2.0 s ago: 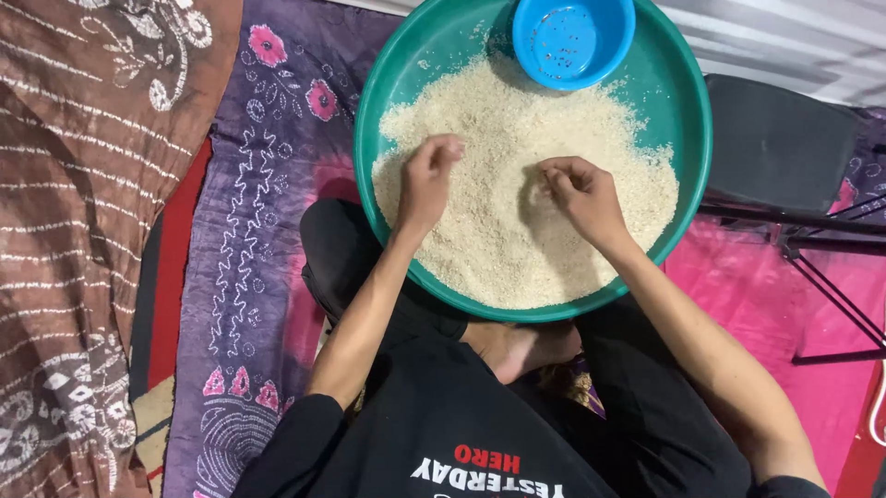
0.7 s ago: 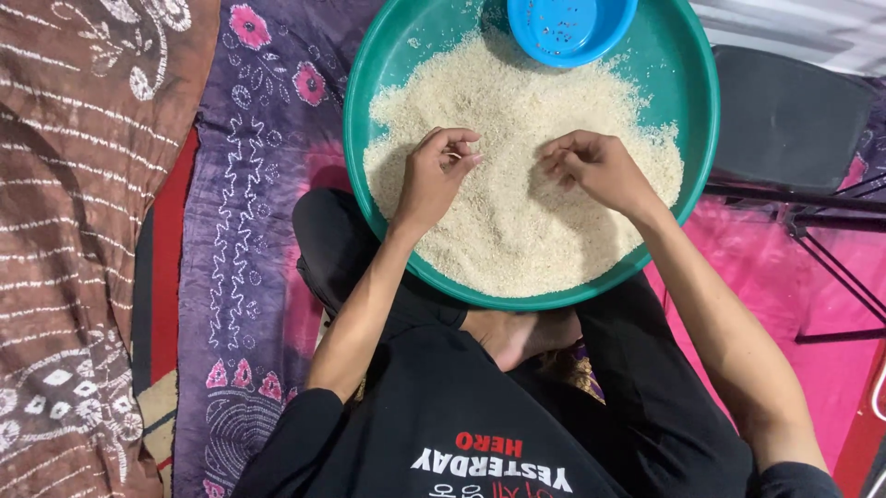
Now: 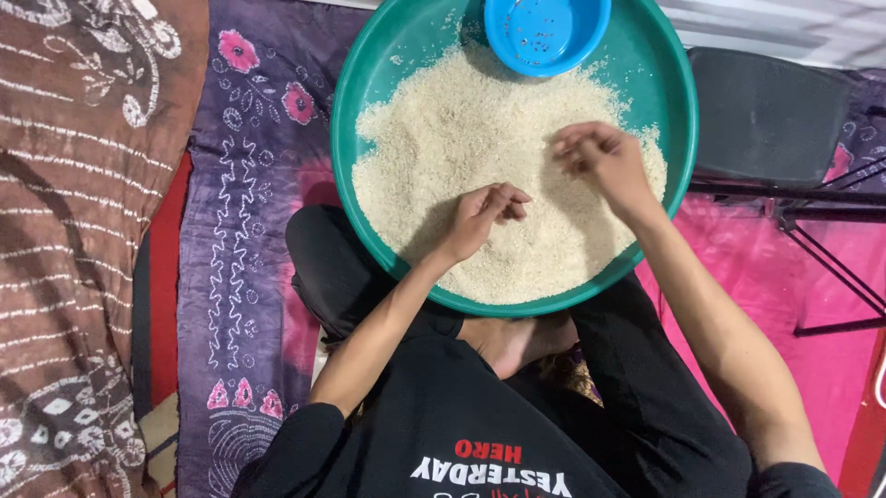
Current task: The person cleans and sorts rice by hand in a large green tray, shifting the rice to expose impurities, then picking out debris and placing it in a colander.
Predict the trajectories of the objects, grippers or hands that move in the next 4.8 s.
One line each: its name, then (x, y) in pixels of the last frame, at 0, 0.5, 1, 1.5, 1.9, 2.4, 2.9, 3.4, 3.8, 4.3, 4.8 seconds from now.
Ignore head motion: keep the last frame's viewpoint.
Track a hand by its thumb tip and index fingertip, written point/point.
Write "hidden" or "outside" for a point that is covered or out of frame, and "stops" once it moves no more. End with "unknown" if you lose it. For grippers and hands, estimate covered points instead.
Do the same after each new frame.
left hand: (508, 187)/(525, 199) (480, 153)/(466, 130) (457, 140)/(464, 134) (488, 109)/(499, 90) (459, 141)/(501, 136) (404, 136)/(448, 118) (525, 229)/(518, 163) (466, 148)/(471, 104) (478, 161)/(475, 141) (533, 230)/(541, 201) (490, 145)/(500, 132)
right hand: (576, 145)/(558, 134) (549, 140)/(540, 106) (556, 152)/(534, 124) (619, 107)/(602, 84) (564, 123)/(537, 104) (482, 215)/(457, 178) (577, 127)/(571, 99) (514, 166)/(494, 143) (520, 175)/(509, 166) (577, 128)/(562, 124) (615, 106)/(593, 95)

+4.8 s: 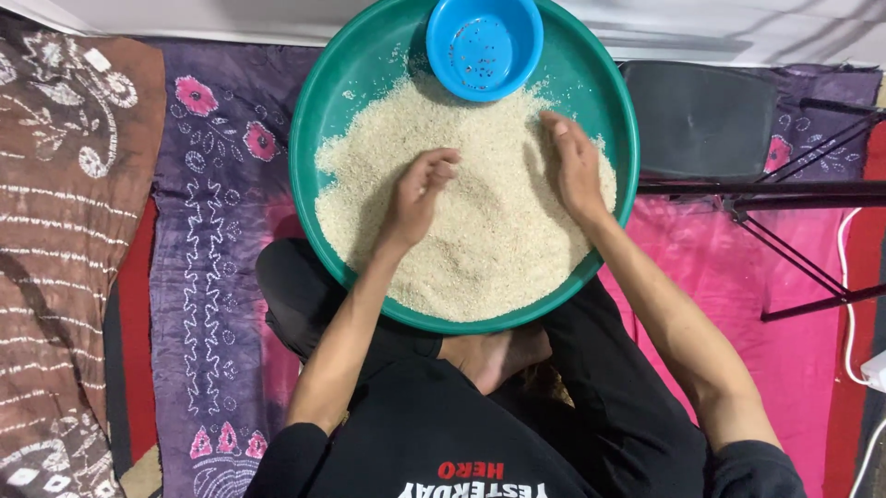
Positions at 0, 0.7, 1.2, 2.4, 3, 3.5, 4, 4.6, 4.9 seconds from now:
left hand: (446, 169)/(456, 154) (363, 140)/(397, 128) (456, 177)/(456, 168) (445, 171)/(449, 165) (473, 197)/(477, 190) (460, 195)/(465, 187) (454, 183)/(461, 174) (444, 163)/(449, 155) (445, 164)/(449, 157)
right hand: (560, 122)/(541, 112) (502, 142)/(482, 133) (483, 179)/(476, 168) (484, 170)/(484, 153) (494, 179)/(485, 163) (492, 177)/(485, 156) (490, 170)/(495, 161) (476, 158)/(472, 150) (481, 159)/(479, 146)

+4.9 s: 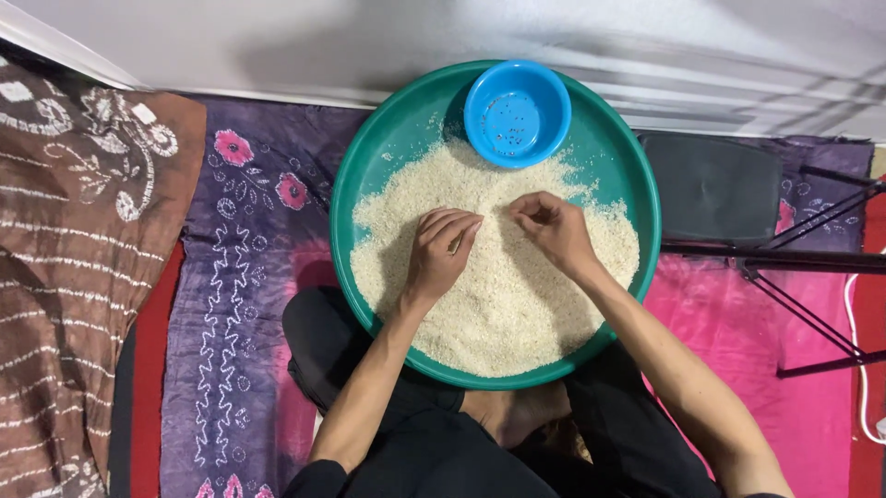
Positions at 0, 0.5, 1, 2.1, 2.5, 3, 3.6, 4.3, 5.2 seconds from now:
left hand: (478, 226)/(482, 219) (455, 214)/(459, 206) (498, 252)/(516, 231) (449, 176)/(468, 179) (468, 212)/(472, 186) (481, 216)/(484, 192) (508, 229)/(525, 210) (501, 244)/(508, 222) (475, 249)/(477, 229)
right hand: (509, 220)/(508, 208) (556, 159)/(554, 142) (527, 208)/(523, 183) (526, 207)/(516, 199) (534, 195)/(522, 187) (530, 194)/(513, 188) (539, 187)/(487, 185) (550, 177)/(491, 174) (529, 232)/(524, 225)

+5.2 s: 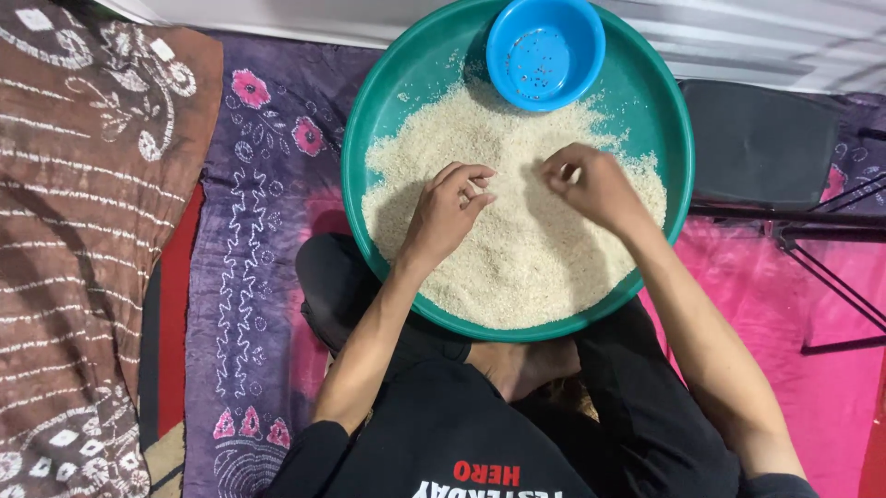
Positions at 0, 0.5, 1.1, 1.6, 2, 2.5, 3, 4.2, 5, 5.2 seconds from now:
left hand: (488, 198)/(491, 176) (478, 185)/(490, 168) (439, 166)/(445, 150) (463, 171)/(479, 154) (441, 165)/(452, 149) (472, 179)/(479, 146) (515, 212)/(542, 237) (443, 192)/(467, 221) (525, 234)/(539, 261) (477, 192)/(503, 208)
right hand: (548, 184)/(543, 175) (527, 192)/(509, 165) (504, 198)/(499, 194) (511, 176)/(490, 164) (503, 222)/(481, 200) (545, 172)/(535, 159) (560, 153)/(549, 142) (525, 266)/(521, 273) (555, 193)/(550, 195) (548, 191)/(542, 194)

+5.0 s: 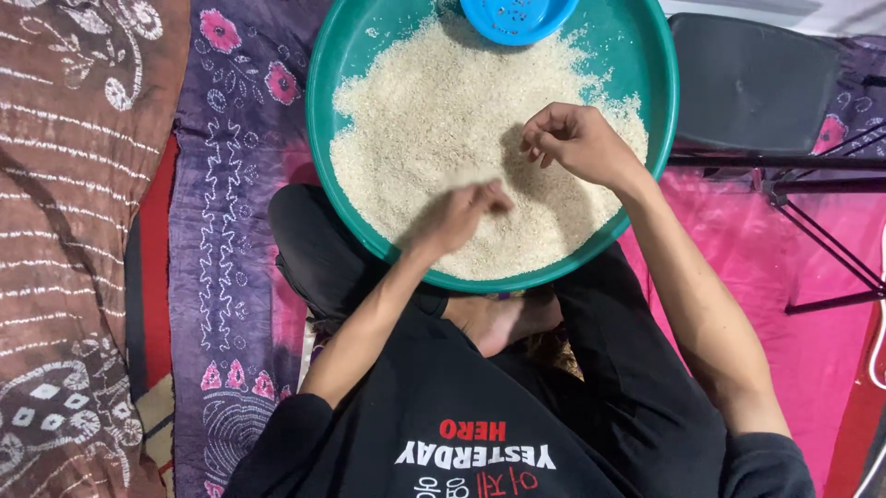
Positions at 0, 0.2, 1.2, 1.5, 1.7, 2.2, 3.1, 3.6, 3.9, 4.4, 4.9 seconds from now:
left hand: (495, 180)/(512, 211) (446, 135)/(477, 156) (411, 64)/(456, 56) (432, 105)/(479, 91) (460, 120)/(439, 83) (419, 123)/(431, 103) (437, 135)/(457, 131) (432, 145)/(448, 129) (436, 168)/(459, 161) (436, 170)/(455, 164) (472, 168)/(492, 155)
right hand: (529, 137)/(524, 140) (521, 136)/(516, 139) (512, 105)/(498, 97) (551, 99)/(533, 79) (548, 112)/(526, 89) (492, 174)/(457, 142) (517, 123)/(510, 104) (581, 138)/(570, 123) (523, 137)/(507, 126) (515, 130)/(497, 119) (521, 152)/(517, 139)

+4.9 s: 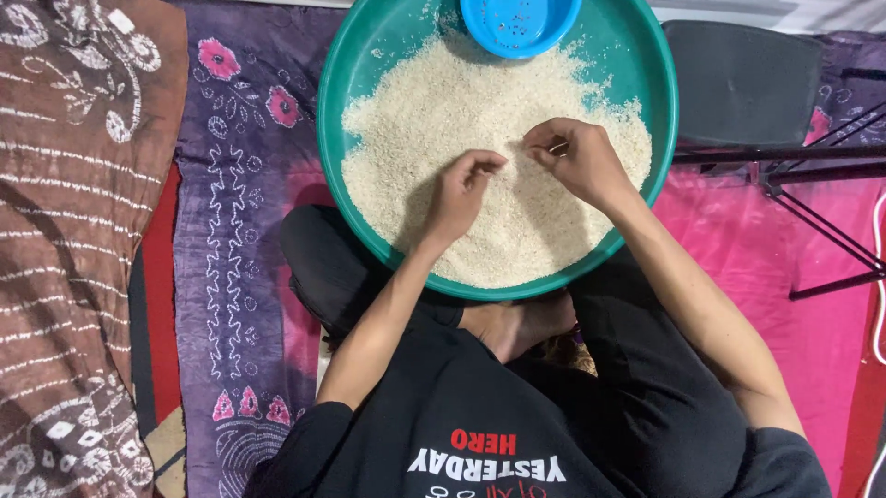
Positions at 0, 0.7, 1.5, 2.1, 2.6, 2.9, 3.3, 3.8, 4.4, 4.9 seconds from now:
left hand: (483, 176)/(503, 163) (472, 179)/(493, 172) (420, 132)/(509, 112) (408, 133)/(516, 105) (450, 137)/(471, 115) (516, 202)/(513, 194) (513, 204)/(512, 192) (510, 201)/(509, 197) (564, 175)/(556, 177) (540, 163)/(550, 163)
right hand: (532, 158)/(526, 146) (517, 199)/(513, 189) (478, 203)/(473, 193) (486, 195)/(476, 181) (560, 141)/(539, 128) (550, 147)/(535, 135) (534, 147)/(524, 137) (538, 142)/(529, 130) (593, 81)/(509, 96) (607, 81)/(504, 90)

